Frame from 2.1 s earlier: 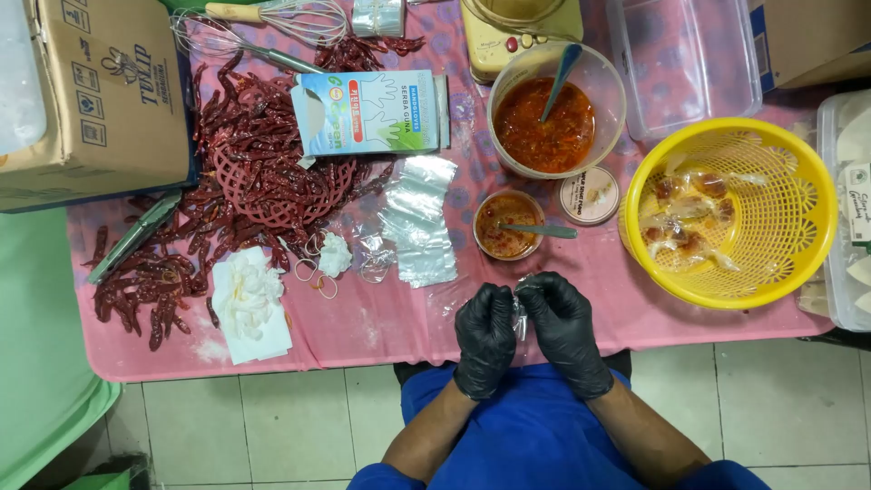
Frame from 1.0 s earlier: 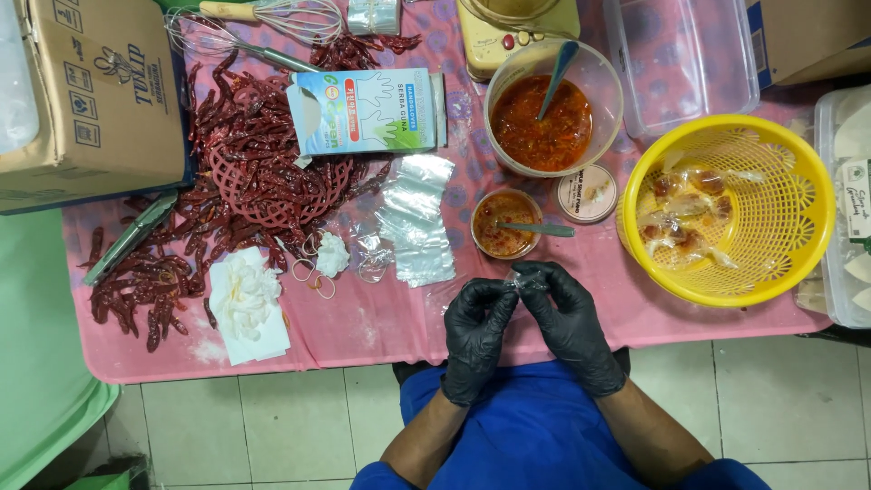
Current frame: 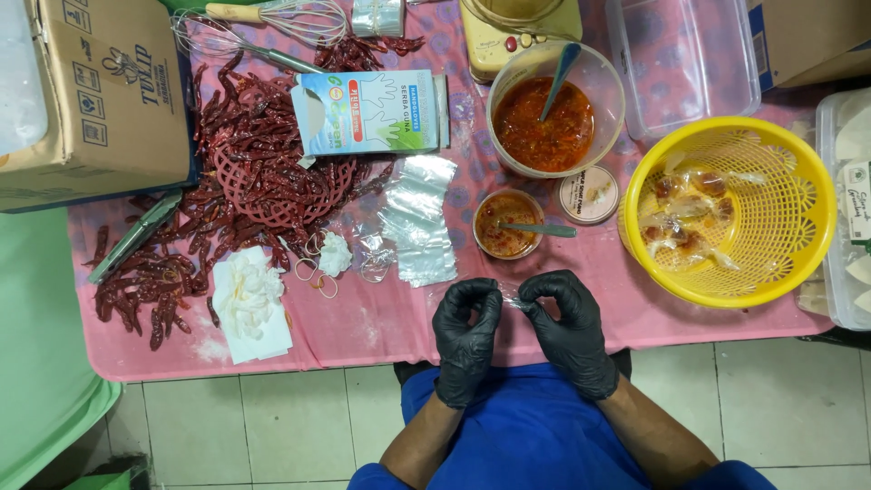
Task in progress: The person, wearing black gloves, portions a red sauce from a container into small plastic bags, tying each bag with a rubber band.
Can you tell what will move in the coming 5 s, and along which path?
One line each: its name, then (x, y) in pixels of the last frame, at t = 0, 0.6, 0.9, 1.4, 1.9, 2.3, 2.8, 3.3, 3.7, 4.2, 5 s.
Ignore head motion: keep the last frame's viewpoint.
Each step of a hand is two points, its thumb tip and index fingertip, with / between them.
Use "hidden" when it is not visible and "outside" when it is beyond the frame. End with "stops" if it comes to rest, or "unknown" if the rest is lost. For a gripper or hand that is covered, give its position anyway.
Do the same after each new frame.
small clear plastic bag: (510, 298) (512, 296) (519, 294) (524, 296) (512, 299) (526, 309) (516, 304) (516, 298) (521, 296) (516, 279) (518, 299)
left hand: (502, 290)/(491, 280) (507, 301)/(500, 292) (508, 304)/(501, 291) (517, 311)/(516, 321) (503, 294)/(496, 289) (525, 322)/(507, 291) (516, 306)/(506, 295) (508, 301)/(505, 285) (515, 307)/(514, 311) (500, 298)/(494, 298) (505, 294)/(505, 295)
right hand: (518, 297)/(526, 292) (520, 295)/(518, 290) (537, 287)/(532, 286) (531, 295)/(542, 281) (517, 295)/(509, 295) (536, 293)/(531, 300) (520, 310)/(526, 269) (527, 295)/(531, 292) (522, 290)/(528, 262) (531, 316)/(524, 291) (524, 321)/(534, 312)

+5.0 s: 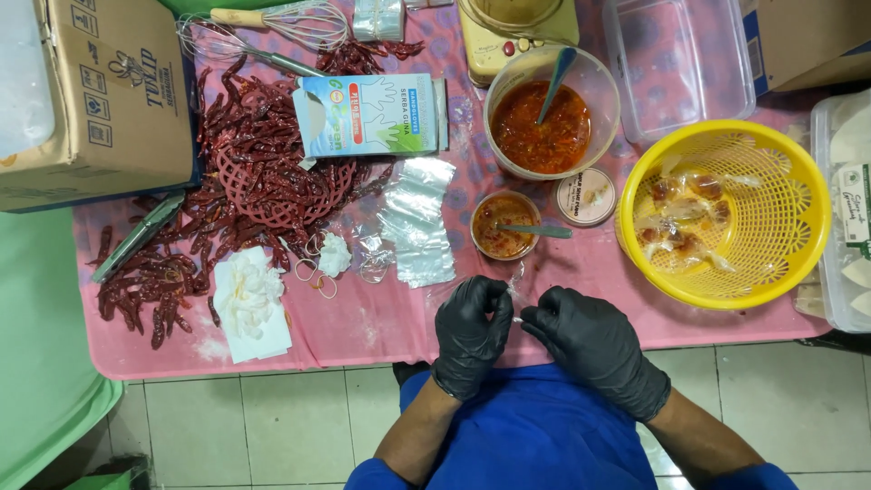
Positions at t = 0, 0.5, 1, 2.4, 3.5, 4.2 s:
small clear plastic bag: (516, 299) (515, 310) (512, 314) (497, 317) (466, 288) (452, 282)
metal spoon: (532, 229) (532, 229) (532, 229) (532, 229) (531, 233) (551, 237)
left hand: (503, 294)/(503, 295) (508, 298)/(503, 301) (547, 315)/(515, 267) (526, 321)/(519, 303) (493, 270)/(477, 269) (483, 260)/(467, 258)
right hand: (522, 321)/(533, 312) (522, 337)/(525, 324) (522, 344)/(520, 332) (514, 341)/(505, 322) (543, 242)/(535, 232) (603, 233)/(589, 224)

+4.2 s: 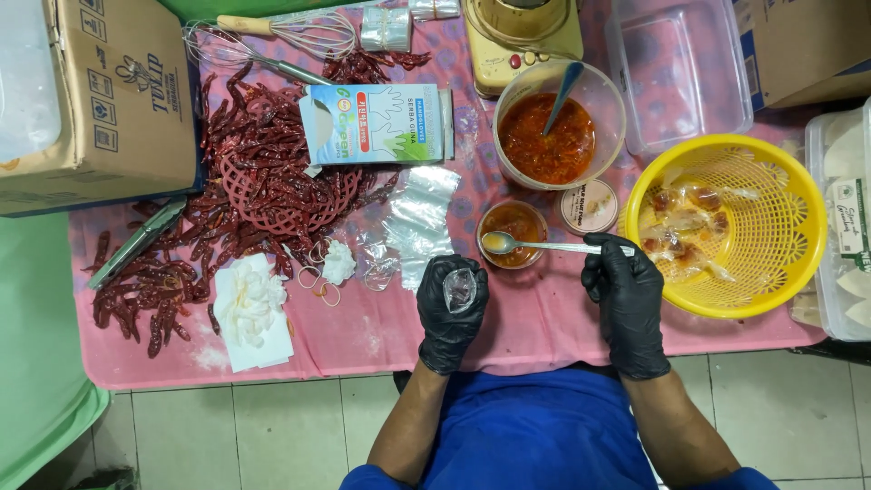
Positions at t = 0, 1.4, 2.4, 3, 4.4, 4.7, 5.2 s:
metal spoon: (555, 246) (562, 263) (558, 249) (576, 245) (530, 249) (550, 246) (572, 245)
left hand: (490, 268)/(474, 267) (473, 252)/(469, 257) (476, 254)/(463, 254) (490, 252)/(475, 253) (478, 258)/(470, 260) stops
right hand: (607, 242)/(593, 234) (599, 277)/(588, 270) (610, 243)/(594, 236) (639, 243)/(623, 232) (556, 252)/(545, 242) (599, 241)/(584, 234) (626, 242)/(613, 233)

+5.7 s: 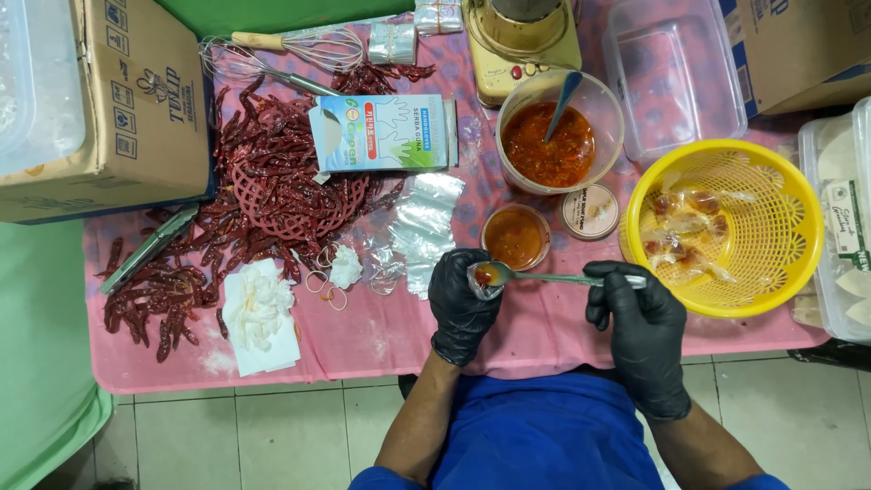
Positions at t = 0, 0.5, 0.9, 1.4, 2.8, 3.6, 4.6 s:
small clear plastic bag: (483, 280) (477, 282) (464, 293) (484, 290) (520, 292) (527, 299) (512, 310)
metal spoon: (558, 278) (543, 305) (546, 249) (535, 248) stops
left hand: (499, 260)/(488, 257) (489, 267)/(481, 259) (489, 273)/(480, 270) (510, 265)/(485, 264) (522, 299)/(513, 298) (535, 307)/(526, 297) (533, 320)/(527, 313)
right hand: (610, 272)/(594, 265) (600, 336)/(582, 325) (573, 247)/(565, 244) (535, 309)/(561, 253) (531, 287)/(538, 284) (527, 321)/(531, 275) (574, 285)/(570, 270)

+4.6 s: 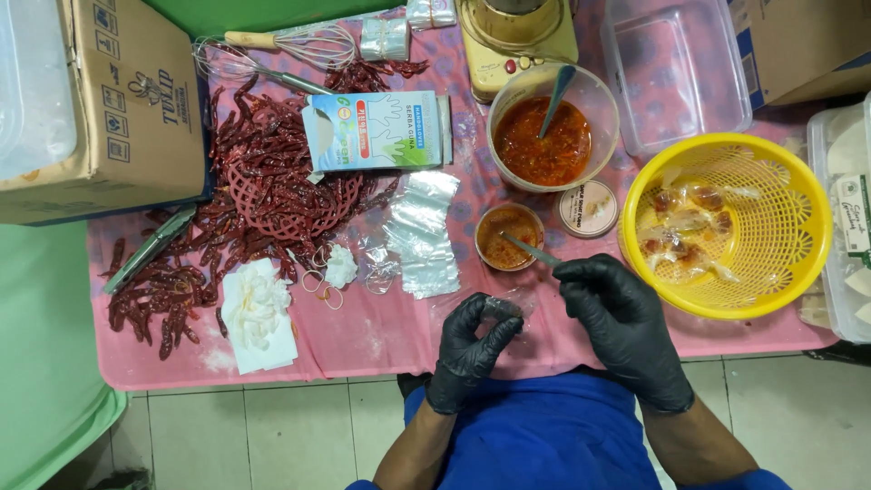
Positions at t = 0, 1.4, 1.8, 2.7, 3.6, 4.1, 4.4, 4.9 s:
small clear plastic bag: (502, 310) (518, 310) (513, 301) (507, 299) (512, 320) (518, 307) (519, 327) (504, 320)
left hand: (523, 321)/(518, 314) (514, 317)/(514, 300) (511, 302)/(513, 291) (500, 312)/(504, 326) (515, 319)/(503, 318) (522, 318)/(515, 318) (521, 329)/(515, 335) (509, 329)/(509, 322)
right hand: (562, 287)/(558, 272) (500, 340)/(488, 288) (501, 299)/(505, 298) (532, 301)/(534, 256) (533, 328)/(528, 319) (519, 321)/(520, 312) (525, 320)/(520, 309) (532, 308)/(522, 306)

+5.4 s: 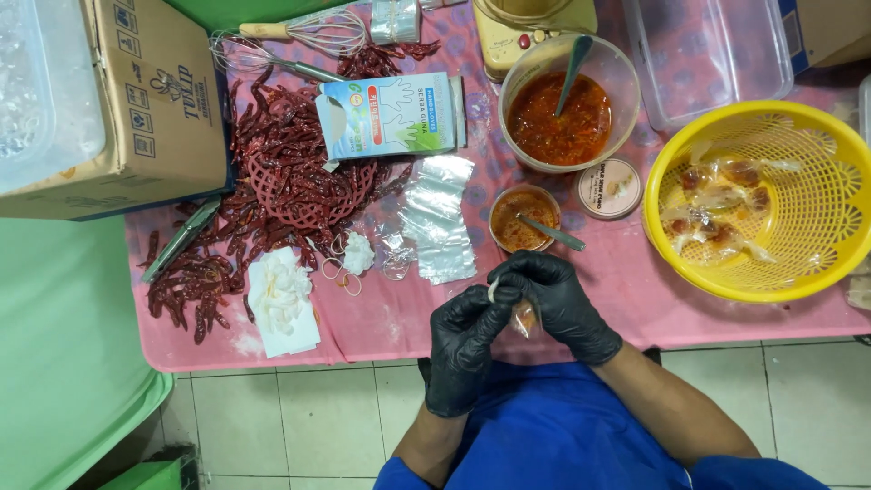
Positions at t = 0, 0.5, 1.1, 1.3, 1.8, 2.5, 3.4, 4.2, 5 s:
small clear plastic bag: (521, 312) (505, 293) (504, 286) (502, 284) (499, 282) (512, 292) (522, 311) (523, 307) (597, 330)
left hand: (516, 295)/(518, 289) (504, 285)/(491, 290) (499, 284)/(484, 291) (500, 285)/(483, 293) (505, 285)/(495, 282) (517, 303)/(510, 298) (523, 302)/(518, 296) (521, 305)/(515, 289) (566, 373)/(555, 296)
right hand: (498, 275)/(498, 268) (503, 299)/(502, 303) (504, 304)/(506, 304) (509, 306)/(511, 301) (515, 296)/(509, 288) (521, 297)/(529, 304) (520, 304)/(526, 303) (530, 292)/(529, 293) (636, 316)/(637, 310)

